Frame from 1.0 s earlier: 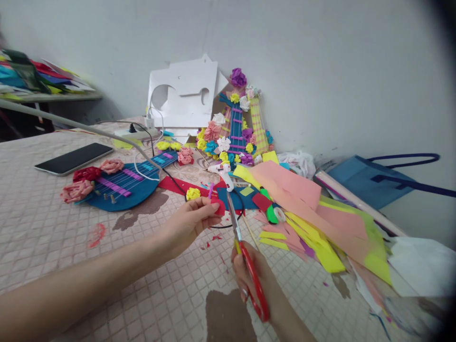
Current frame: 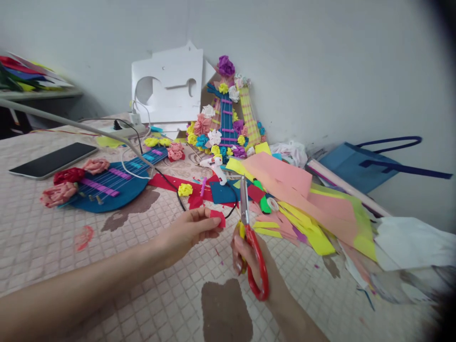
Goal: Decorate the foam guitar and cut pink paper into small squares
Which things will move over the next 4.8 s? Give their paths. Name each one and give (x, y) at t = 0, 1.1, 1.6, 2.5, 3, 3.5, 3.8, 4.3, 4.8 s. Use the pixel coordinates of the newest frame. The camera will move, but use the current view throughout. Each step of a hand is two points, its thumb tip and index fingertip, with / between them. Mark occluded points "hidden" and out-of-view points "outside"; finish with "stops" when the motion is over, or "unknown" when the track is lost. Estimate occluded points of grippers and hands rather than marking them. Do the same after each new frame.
red-handled scissors: (248, 233) (244, 232) (277, 217) (299, 229) (281, 222) stops
small red foam cutout: (218, 219) (195, 200) (194, 194) (192, 196) hidden hidden hidden hidden hidden
left hand: (223, 220)/(217, 224) (196, 202)/(198, 204) (193, 193)/(194, 191) (194, 195)/(194, 200) (190, 203)/(190, 210) (183, 200)/(184, 206) (170, 188)/(174, 191) (174, 192)/(181, 179) (183, 196)/(188, 182)
right hand: (233, 236)/(235, 245) (234, 235)/(242, 243) (276, 225)/(282, 225) (302, 244)/(306, 243) unknown

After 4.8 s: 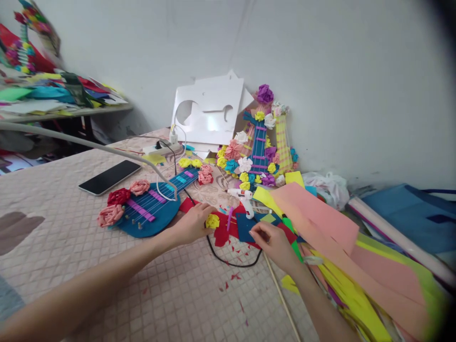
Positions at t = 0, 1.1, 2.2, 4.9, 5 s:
small red foam cutout: hidden hidden (188, 207) (113, 207) (116, 198)
blue foam guitar with pink and red roses: (148, 208) (148, 208) (148, 208) (144, 237) (147, 232)
yellow paper flower: (212, 221) (195, 225) (192, 238) stops
left hand: (212, 230)/(218, 215) (198, 232)/(205, 218) (192, 213)/(187, 217) (118, 207)/(116, 208) (123, 202)/(123, 201)
right hand: (254, 231)/(254, 238) (227, 232)/(226, 231) (195, 209)/(198, 212) (161, 216)/(170, 195) (159, 201)/(162, 196)

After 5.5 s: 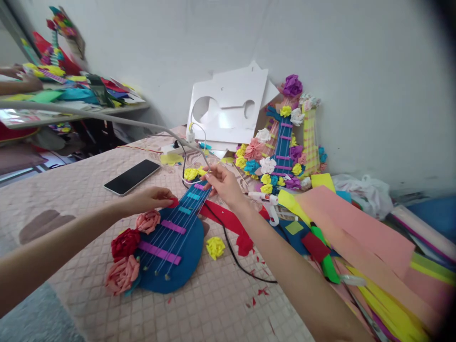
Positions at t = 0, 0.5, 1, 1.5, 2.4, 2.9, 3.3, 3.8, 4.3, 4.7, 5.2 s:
small red foam cutout: (172, 202) (179, 210) (180, 194) (177, 200) (168, 212) (168, 210) (169, 211) (170, 212) (172, 212) (174, 211) (174, 206)
white hot glue gun: (267, 204) (267, 204) (267, 204) (267, 204) (261, 214) (202, 210) (195, 205) (194, 204) (196, 204) (200, 204) (211, 206)
left hand: (177, 205)/(176, 206) (182, 210)/(184, 212) (183, 196)/(183, 198) (180, 201)/(180, 203) (170, 213)/(166, 214) (170, 209)/(171, 212) (171, 209)/(169, 210) (173, 209)/(171, 211) (174, 209)/(172, 210) (176, 209)/(173, 210) (181, 212)/(179, 210)
right hand: (206, 175)/(204, 171) (213, 172)/(213, 171) (212, 168)/(210, 170) (271, 212)/(278, 214) (259, 228)/(252, 217) (204, 223)/(199, 217) (196, 216)/(199, 217) (195, 216)/(199, 216) (198, 215)/(200, 218) (202, 217)/(196, 214) (211, 221)/(202, 211)

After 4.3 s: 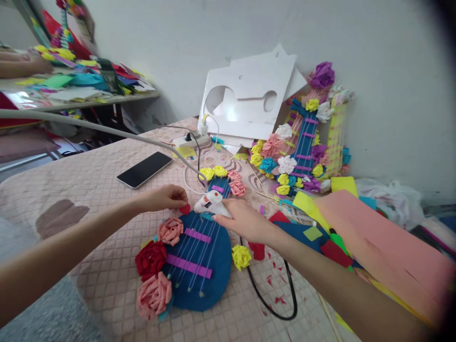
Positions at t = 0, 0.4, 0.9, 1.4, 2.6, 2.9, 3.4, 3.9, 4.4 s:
white hot glue gun: (212, 203) (218, 204) (231, 209) (240, 210) (327, 233) (336, 239) (338, 239) (306, 228) (324, 232)
left hand: (188, 207)/(185, 207) (190, 207)/(187, 207) (195, 211)/(192, 207) (194, 212)/(191, 206) (246, 240)/(248, 241) (261, 252)/(264, 245) (259, 237)/(261, 240) (272, 243)/(264, 247) (254, 231)/(244, 241)
right hand: (215, 216)/(217, 219) (221, 220)/(214, 215) (233, 226)/(221, 213) (242, 227)/(229, 214) (319, 243)/(316, 251) (327, 247)/(321, 257) (331, 246)/(319, 245) (285, 244)/(287, 240) (299, 242)/(300, 238)

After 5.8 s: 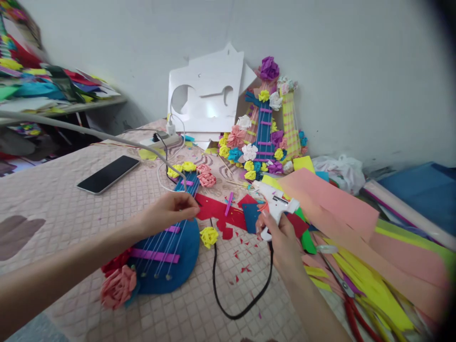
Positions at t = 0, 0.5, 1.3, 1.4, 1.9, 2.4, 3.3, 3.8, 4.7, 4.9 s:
small red foam cutout: (202, 212) (148, 204) (147, 206) (155, 208) (202, 212) (154, 203) hidden hidden hidden (204, 225)
white hot glue gun: (275, 204) (223, 207) (220, 200) (239, 196) (230, 199) (255, 201) (251, 208) (252, 209) (270, 210) (277, 207)
left hand: (202, 213)/(196, 216) (147, 201)/(142, 207) (143, 204)/(138, 209) (152, 206)/(146, 211) (200, 213)/(194, 217) (151, 201)/(146, 206) (205, 215)/(201, 214) (218, 202)/(214, 205) (230, 201)/(222, 210) (222, 195)/(214, 207)
right hand: (264, 212)/(265, 221) (220, 224)/(222, 228) (213, 212)/(217, 219) (225, 211)/(228, 213) (210, 219)/(218, 214) (240, 218)/(243, 219) (241, 223)/(242, 232) (240, 224)/(240, 230) (259, 221)/(256, 242) (268, 219)/(265, 239)

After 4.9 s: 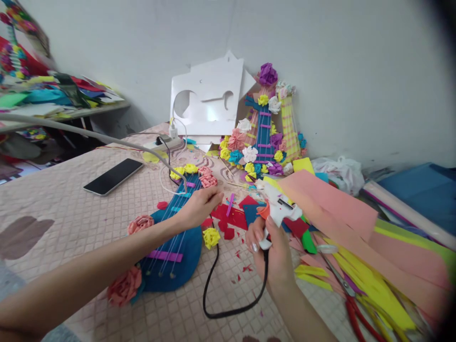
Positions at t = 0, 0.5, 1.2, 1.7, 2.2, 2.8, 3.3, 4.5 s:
white hot glue gun: (277, 206) (274, 208) (261, 207) (270, 202) (254, 196) (262, 198) (275, 202) (275, 212)
left hand: (224, 195)/(216, 207) (223, 192)/(214, 200) (240, 196)/(236, 199) (229, 192)/(223, 201) (227, 192)/(220, 199) (227, 213)/(218, 214) (211, 201)/(207, 198) (218, 188)/(210, 199)
right hand: (269, 217)/(266, 237) (265, 219)/(264, 236) (251, 220)/(249, 238) (255, 211)/(256, 216) (238, 204)/(239, 195) (249, 209)/(250, 197) (258, 215)/(259, 209) (261, 225)/(258, 224)

